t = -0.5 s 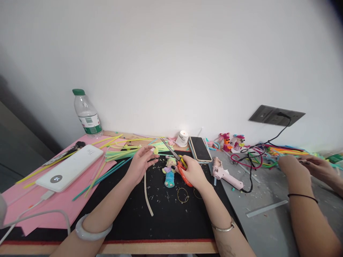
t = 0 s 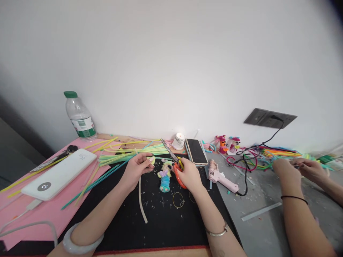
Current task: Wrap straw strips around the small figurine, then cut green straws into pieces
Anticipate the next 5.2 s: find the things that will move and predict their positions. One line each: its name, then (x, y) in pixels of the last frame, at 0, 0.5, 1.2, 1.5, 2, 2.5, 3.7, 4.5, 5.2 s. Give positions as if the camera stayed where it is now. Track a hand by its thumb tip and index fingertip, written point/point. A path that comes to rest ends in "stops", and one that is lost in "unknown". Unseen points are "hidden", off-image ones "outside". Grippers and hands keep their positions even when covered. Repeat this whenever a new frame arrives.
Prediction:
small yellow-green pipe cleaner piece: (152, 161) (155, 163) (161, 172) (165, 182) (166, 182) (167, 182) (161, 164) stops
pink hot glue gun: (220, 177) (220, 177) (220, 177) (220, 177) (220, 177) (220, 177) (216, 168) (202, 173) (189, 179)
left hand: (153, 158)/(152, 155) (157, 161)/(154, 160) (160, 164)/(159, 169) (163, 173)/(153, 182) (164, 181)/(156, 186) (165, 181)/(162, 185) (159, 165)/(157, 168) stops
right hand: (174, 166)/(180, 169) (180, 164)/(182, 162) (170, 178)/(175, 180) (170, 178)/(174, 181) (170, 178)/(174, 180) (193, 157)/(194, 161) (213, 173)/(208, 167) unknown

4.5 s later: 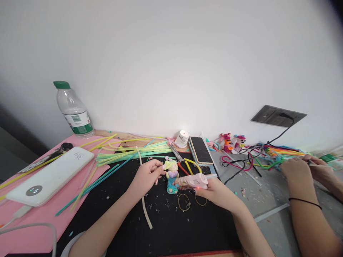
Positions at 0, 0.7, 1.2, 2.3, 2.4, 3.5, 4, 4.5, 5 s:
small yellow-green pipe cleaner piece: (167, 166) (167, 166) (166, 165) (174, 181) (174, 181) (160, 158) (162, 164) (173, 170) (174, 172)
pink hot glue gun: (213, 176) (199, 182) hidden (239, 181) (238, 181) (242, 186) stops
left hand: (166, 166)/(163, 169) (166, 167)/(163, 170) (164, 167)/(163, 170) (171, 181)/(168, 184) (171, 181)/(168, 185) (156, 161)/(155, 165) (158, 165)/(156, 170) (168, 174)/(169, 176) (169, 174)/(169, 178)

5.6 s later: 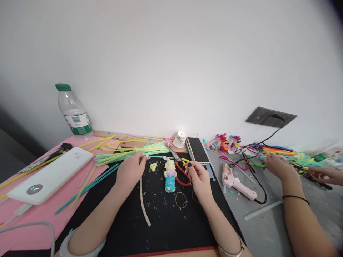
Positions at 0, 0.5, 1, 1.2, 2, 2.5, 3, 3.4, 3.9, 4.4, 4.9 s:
small pastel figurine with blue base: (170, 176) (170, 176) (170, 176) (170, 176) (172, 177) (172, 177) (171, 171) (169, 168) (172, 169) stops
long cream pipe cleaner strip: (141, 189) (141, 190) (175, 183) (194, 182) (215, 175) (224, 175) (233, 185) (233, 187) (231, 193) (234, 202) (233, 199)
left hand: (147, 157)/(143, 165) (145, 158)/(143, 159) (161, 161)/(161, 160) (169, 169)/(172, 173) (173, 174)/(166, 160) (175, 178)/(170, 166) (175, 171)/(168, 158) (174, 171)/(168, 160) (175, 172)/(173, 162) stops
right hand: (190, 164)/(185, 166) (190, 164)/(186, 167) (172, 187)/(172, 170) (177, 178)/(177, 173) (186, 171)/(188, 172) (191, 165)/(190, 175) (190, 167)/(186, 166) (185, 173)/(186, 174) (183, 175)/(183, 177) stops

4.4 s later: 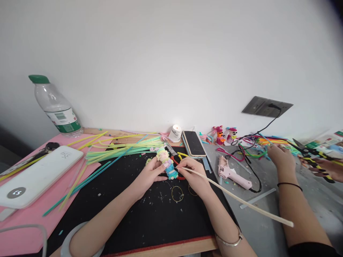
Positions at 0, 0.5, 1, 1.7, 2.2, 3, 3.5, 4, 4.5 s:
small pastel figurine with blue base: (167, 164) (168, 164) (169, 165) (170, 166) (171, 167) (165, 161) (154, 151) (158, 154) (163, 159)
long cream pipe cleaner strip: (229, 193) (229, 190) (228, 189) (221, 167) (194, 156) (179, 162) (160, 169) (170, 165) (173, 161)
left hand: (168, 163)/(169, 157) (169, 164)/(169, 157) (171, 166)/(171, 158) (173, 174)/(169, 161) (173, 175)/(172, 161) (165, 164)/(164, 157) (158, 157)/(151, 145) (164, 162)/(154, 145) (166, 166)/(160, 150)
right hand: (179, 168)/(178, 170) (179, 167)/(178, 169) (179, 168)/(178, 169) (179, 167)/(181, 167) (183, 160)/(192, 162) (176, 166)/(168, 164) (164, 177)/(158, 169) (175, 165)/(173, 169) (180, 158)/(180, 163)

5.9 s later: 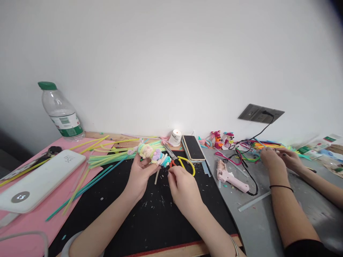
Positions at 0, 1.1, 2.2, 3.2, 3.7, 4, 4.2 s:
small pastel figurine with blue base: (155, 156) (152, 154) (160, 160) (150, 153) (161, 161) (164, 163) (164, 164)
long cream pipe cleaner strip: (159, 170) (161, 176) (169, 161) (153, 170) (169, 165) stops
left hand: (160, 161)/(151, 149) (156, 159)/(149, 152) (162, 163)/(158, 154) (155, 159)/(145, 149) (166, 166)/(159, 151) (166, 168)/(162, 155) (164, 166)/(162, 156)
right hand: (170, 174)/(167, 176) (170, 179)/(167, 182) (176, 155)/(174, 158) (157, 177)/(152, 180) (174, 160)/(177, 165) (172, 161)/(176, 165) (171, 161)/(175, 165)

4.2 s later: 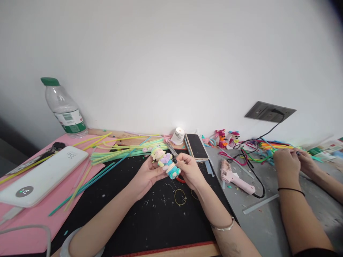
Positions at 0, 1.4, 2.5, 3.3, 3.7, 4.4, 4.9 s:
small pastel figurine with blue base: (166, 163) (163, 157) (170, 154) (168, 153) (169, 153) (169, 153) (171, 156)
long cream pipe cleaner strip: (171, 167) (166, 162) (168, 157) (165, 159) stops
left hand: (166, 166)/(165, 155) (164, 162)/(165, 157) (167, 163)/(169, 161) (163, 160)/(159, 155) (166, 163)/(160, 155) (164, 162)/(161, 155) (166, 164)/(165, 158)
right hand: (174, 160)/(177, 164) (171, 161)/(175, 165) (172, 163)/(171, 165) (170, 162)/(172, 164) (169, 163)/(171, 166) (171, 164)/(170, 168) (174, 164)/(173, 169)

